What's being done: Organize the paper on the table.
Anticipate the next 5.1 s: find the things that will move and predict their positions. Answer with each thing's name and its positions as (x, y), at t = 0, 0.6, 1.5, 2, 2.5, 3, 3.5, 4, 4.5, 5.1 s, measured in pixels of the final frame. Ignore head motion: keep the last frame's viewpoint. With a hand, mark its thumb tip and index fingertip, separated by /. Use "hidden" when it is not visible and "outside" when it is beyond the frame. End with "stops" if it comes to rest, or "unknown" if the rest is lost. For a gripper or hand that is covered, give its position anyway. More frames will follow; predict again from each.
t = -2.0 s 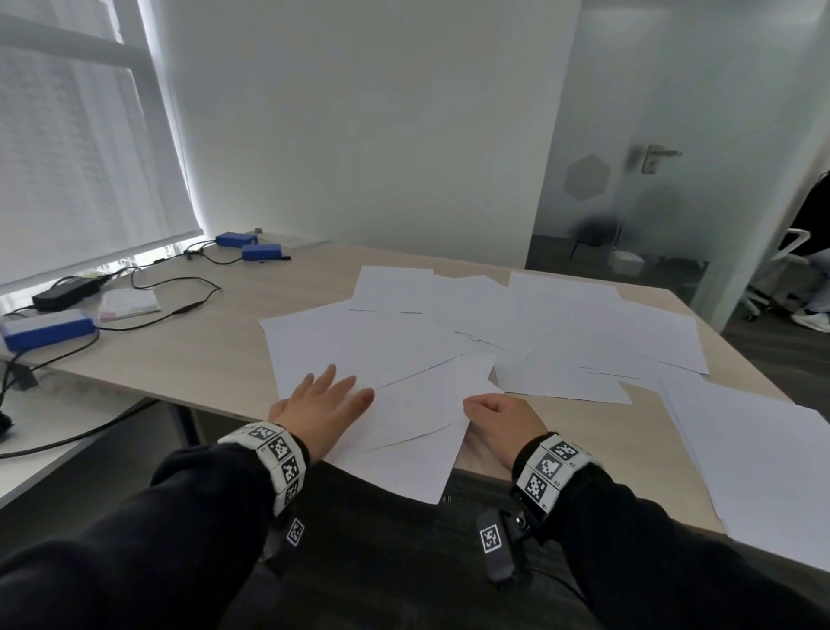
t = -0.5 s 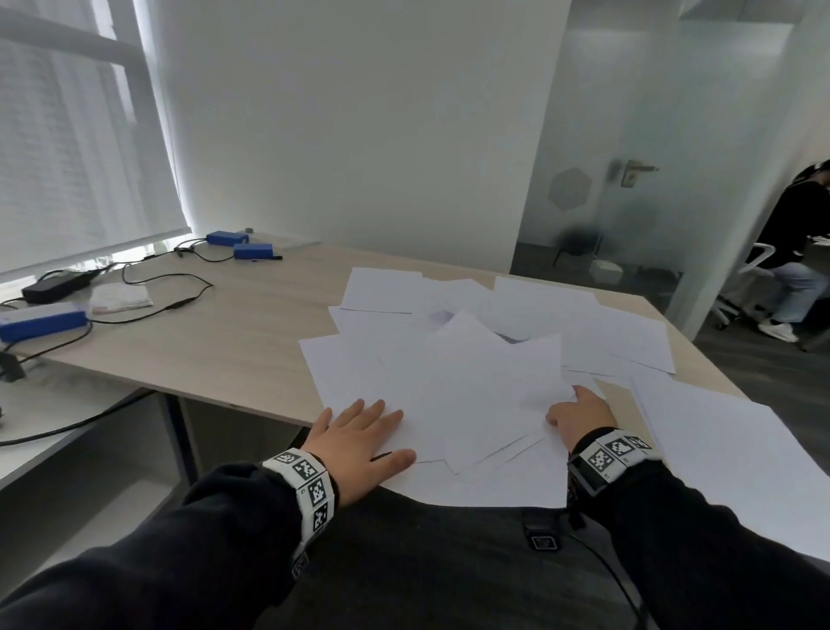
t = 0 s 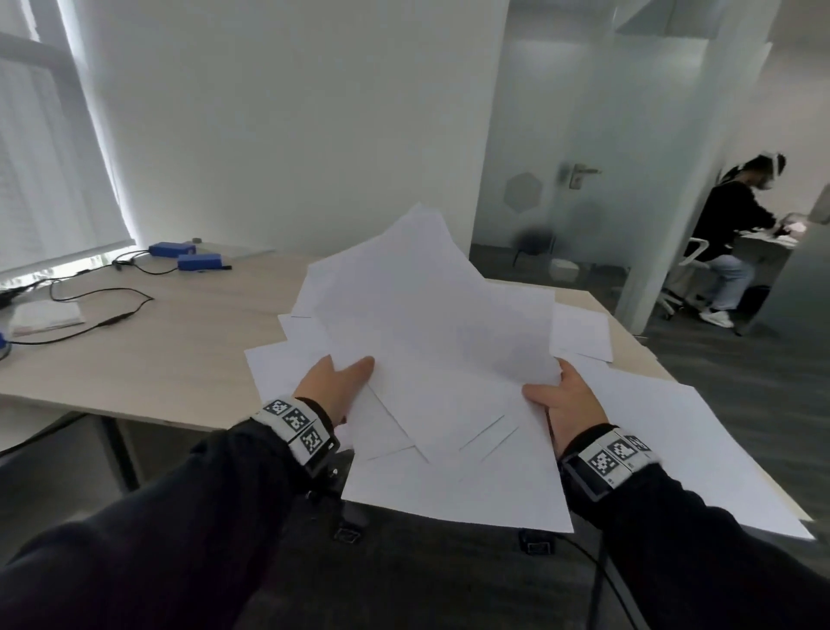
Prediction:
bunch of white paper sheets: (434, 370) (442, 304) (458, 307) (501, 327) (512, 339) (510, 341) (551, 339) (639, 429) (639, 438) (666, 436)
left hand: (378, 357)/(363, 367) (411, 314)/(406, 309) (422, 333)/(420, 328) (469, 351)/(450, 340) (473, 360)/(463, 350) (470, 396)/(473, 380) (504, 394)/(520, 380) (608, 444)/(597, 401) (610, 446)/(601, 434) (427, 461)/(415, 424)
right hand: (516, 390)/(524, 362) (553, 406)/(548, 394) (601, 346)/(566, 362) (549, 383)/(554, 360) (564, 392)/(566, 369) (585, 414)/(580, 391) (647, 420)/(646, 388) (756, 470)/(767, 428) (742, 455)/(740, 440) (466, 438)/(464, 419)

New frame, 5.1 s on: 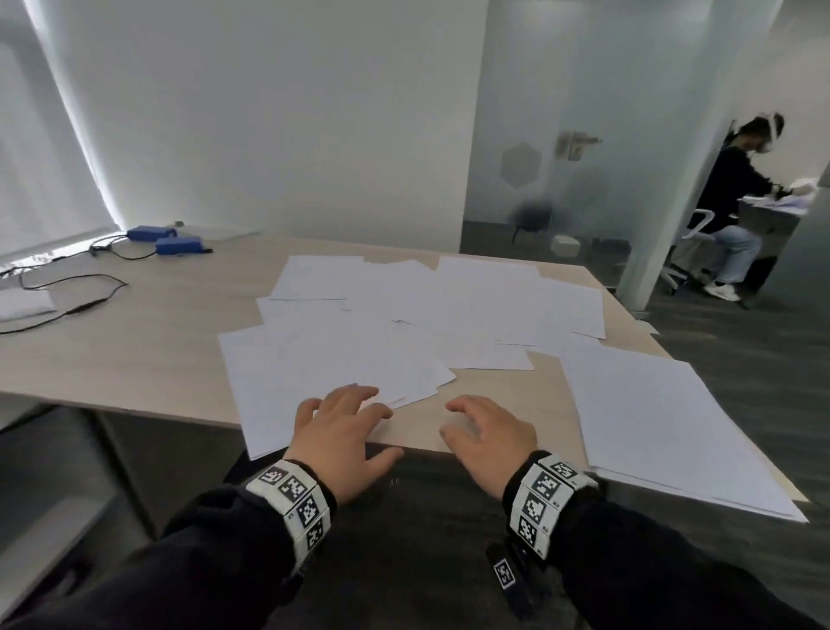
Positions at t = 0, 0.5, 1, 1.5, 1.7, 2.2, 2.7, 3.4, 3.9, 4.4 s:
bunch of white paper sheets: (324, 370) (309, 370) (311, 374) (316, 379) (314, 366) (368, 404) (428, 328) (500, 323) stops
left hand: (403, 446)/(393, 407) (279, 412)/(287, 387) (294, 431)/(306, 405) (274, 436)/(289, 413) (267, 418)/(291, 414) (310, 486)/(338, 441) (359, 366)/(354, 373) (421, 362)/(423, 346) (447, 368)/(440, 341) (439, 385)/(440, 372)
right hand: (444, 421)/(445, 401) (389, 397)/(405, 379) (393, 407)/(393, 391) (413, 389)/(414, 410) (425, 385)/(422, 415) (424, 436)/(427, 429) (494, 386)/(491, 373) (534, 385)/(535, 371) (526, 377)/(530, 369) (519, 404)/(523, 395)

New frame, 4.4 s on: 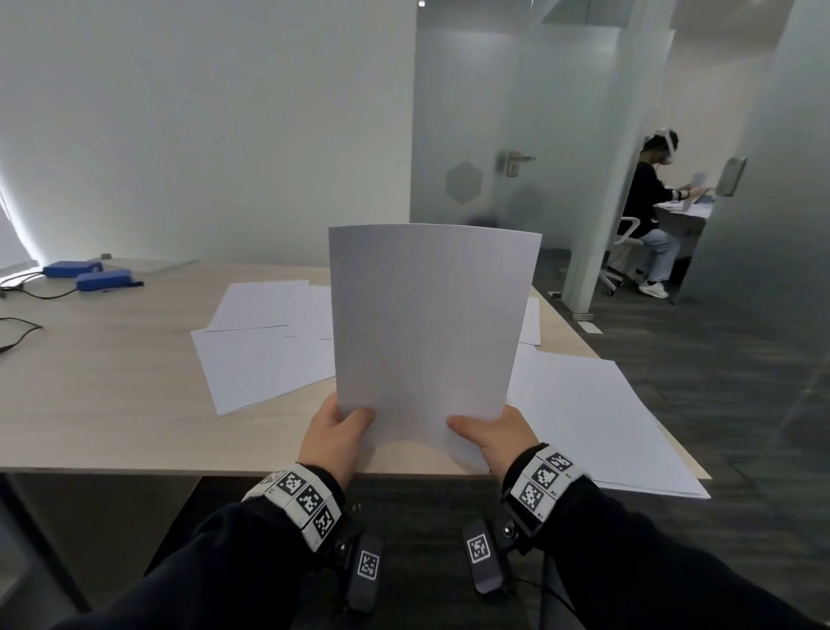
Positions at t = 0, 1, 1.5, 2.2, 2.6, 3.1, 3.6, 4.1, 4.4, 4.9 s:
bunch of white paper sheets: (428, 338) (582, 420) (566, 416) (591, 409) stops
bunch of white paper sheets: (263, 366) (263, 366) (263, 366) (263, 366) (263, 366) (262, 377) (251, 399) (276, 398) (371, 402) (384, 415)
left hand: (371, 406)/(372, 393) (548, 427)/(528, 408) (537, 433)/(515, 406) (306, 436)/(290, 402) (271, 434)/(251, 392) (266, 438)/(257, 396) (252, 479)/(241, 431) (246, 431)/(265, 424) (311, 462)/(351, 435) (366, 480)/(393, 446)
right hand: (449, 418)/(453, 408) (667, 455)/(660, 434) (643, 426)/(645, 414) (354, 419)/(360, 411) (320, 386)/(337, 371) (332, 425)/(363, 405) (356, 485)/(373, 427) (401, 486)/(385, 442) (405, 500)/(395, 446) (437, 475)/(434, 508)

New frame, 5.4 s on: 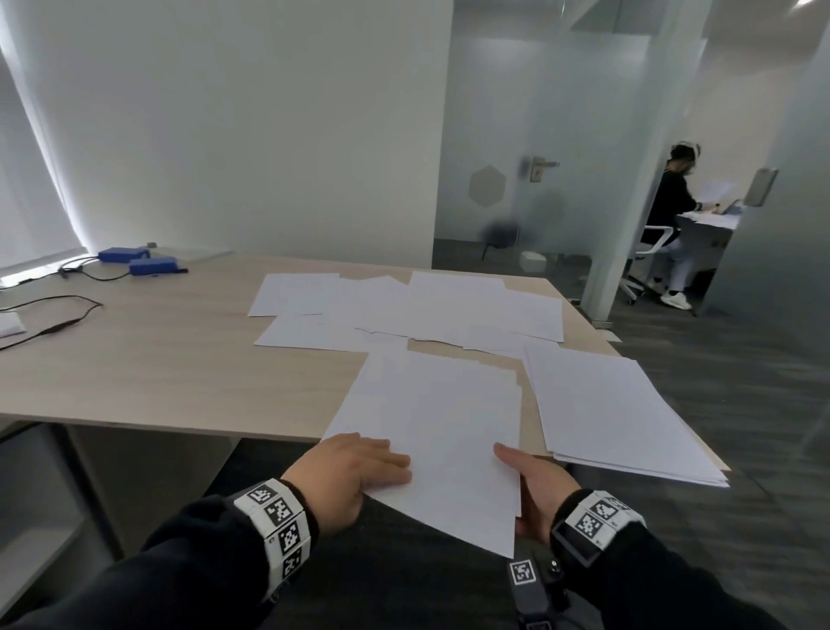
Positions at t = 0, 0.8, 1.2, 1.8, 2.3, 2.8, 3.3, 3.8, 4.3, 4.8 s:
bunch of white paper sheets: (438, 435) (419, 473) (417, 427) (422, 345) (427, 300) (429, 320) (436, 315) (440, 326) (441, 326) (501, 345)
left hand: (350, 488)/(411, 475) (357, 467)/(350, 488) (361, 412)/(358, 400) (373, 360)/(370, 356) (372, 351)/(372, 345) (363, 342)/(367, 348) (363, 361)/(368, 350) (394, 382)/(390, 364) (379, 393)/(390, 387) (459, 383)/(459, 380)
right hand: (492, 452)/(483, 465) (480, 494)/(474, 487) (482, 422)/(473, 410) (484, 368)/(478, 359) (481, 360)/(473, 352) (484, 358)/(478, 351) (486, 372)/(482, 359) (474, 393)/(470, 376) (490, 406)/(479, 395) (579, 404)/(567, 383)

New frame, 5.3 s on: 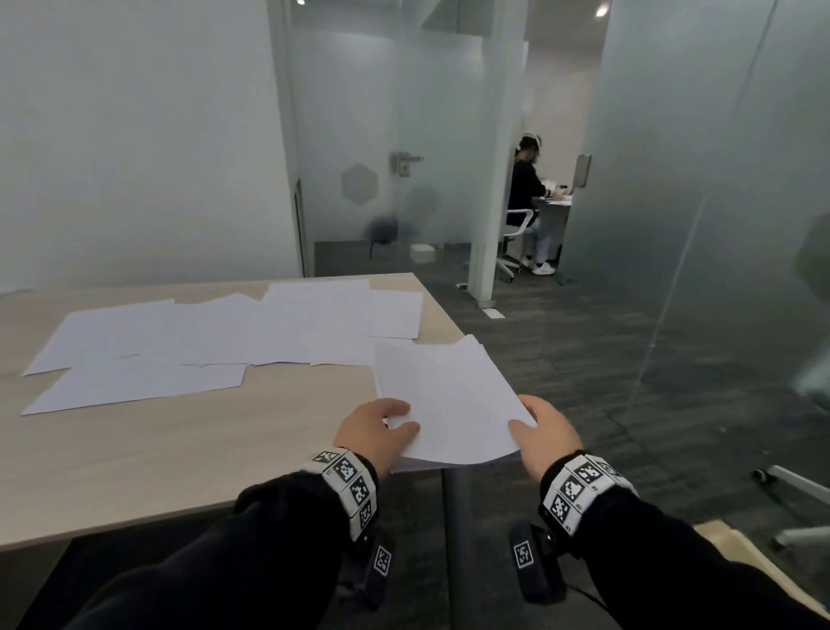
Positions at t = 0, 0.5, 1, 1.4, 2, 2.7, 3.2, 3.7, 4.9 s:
bunch of white paper sheets: hidden hidden (302, 332) (302, 332) (279, 341) (212, 393) (216, 424) (216, 426) (235, 423)
left hand: (413, 420)/(405, 400) (417, 434)/(406, 418) (237, 450)/(241, 451) (76, 469)/(80, 441) (76, 472)/(83, 440) (99, 483)/(83, 437) (111, 537)/(108, 465) (33, 497)/(64, 492) (174, 486)/(147, 425)
right hand: (515, 424)/(509, 402) (517, 424)/(517, 407) (314, 425)/(304, 419) (162, 372)/(168, 374) (257, 381)/(262, 374) (230, 436)/(203, 424) (191, 516)/(164, 494) (247, 495)/(232, 474) (249, 465)/(255, 487)

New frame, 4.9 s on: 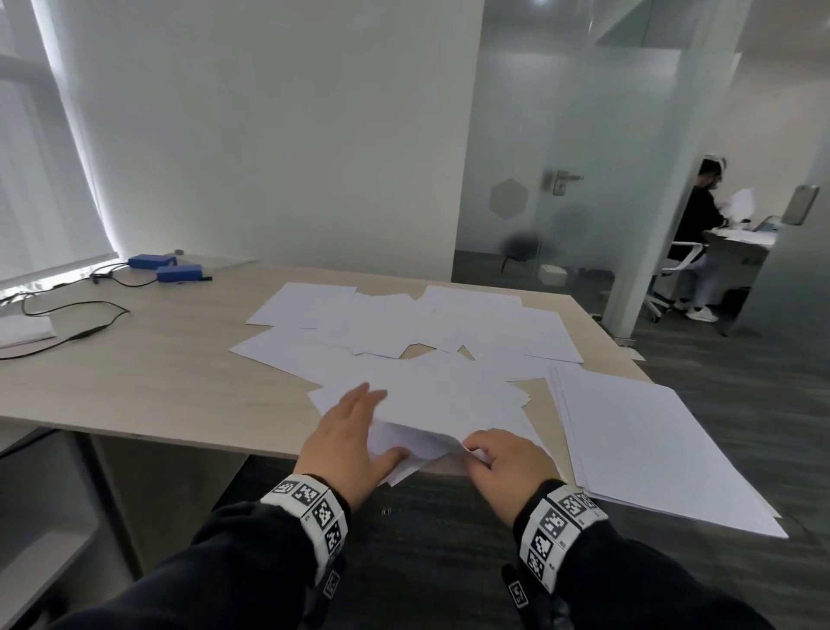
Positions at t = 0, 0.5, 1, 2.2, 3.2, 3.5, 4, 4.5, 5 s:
bunch of white paper sheets: (425, 405) (433, 409) (423, 403) (416, 419) (429, 425) (425, 427) (417, 438) (407, 446) (413, 440)
left hand: (406, 447)/(386, 389) (406, 453)/(388, 388) (396, 466)/(356, 372) (318, 439)/(321, 449) (358, 460)/(359, 462) (341, 468)/(348, 463) (351, 425)/(371, 465) (364, 488)/(360, 490) (358, 478)/(359, 473)
right hand: (465, 447)/(468, 468) (419, 485)/(419, 453) (444, 430)/(462, 447) (465, 493)/(443, 474) (521, 474)/(483, 453) (523, 466)/(495, 455) (486, 507)/(477, 503) (459, 523)/(453, 456) (472, 462)/(472, 451)

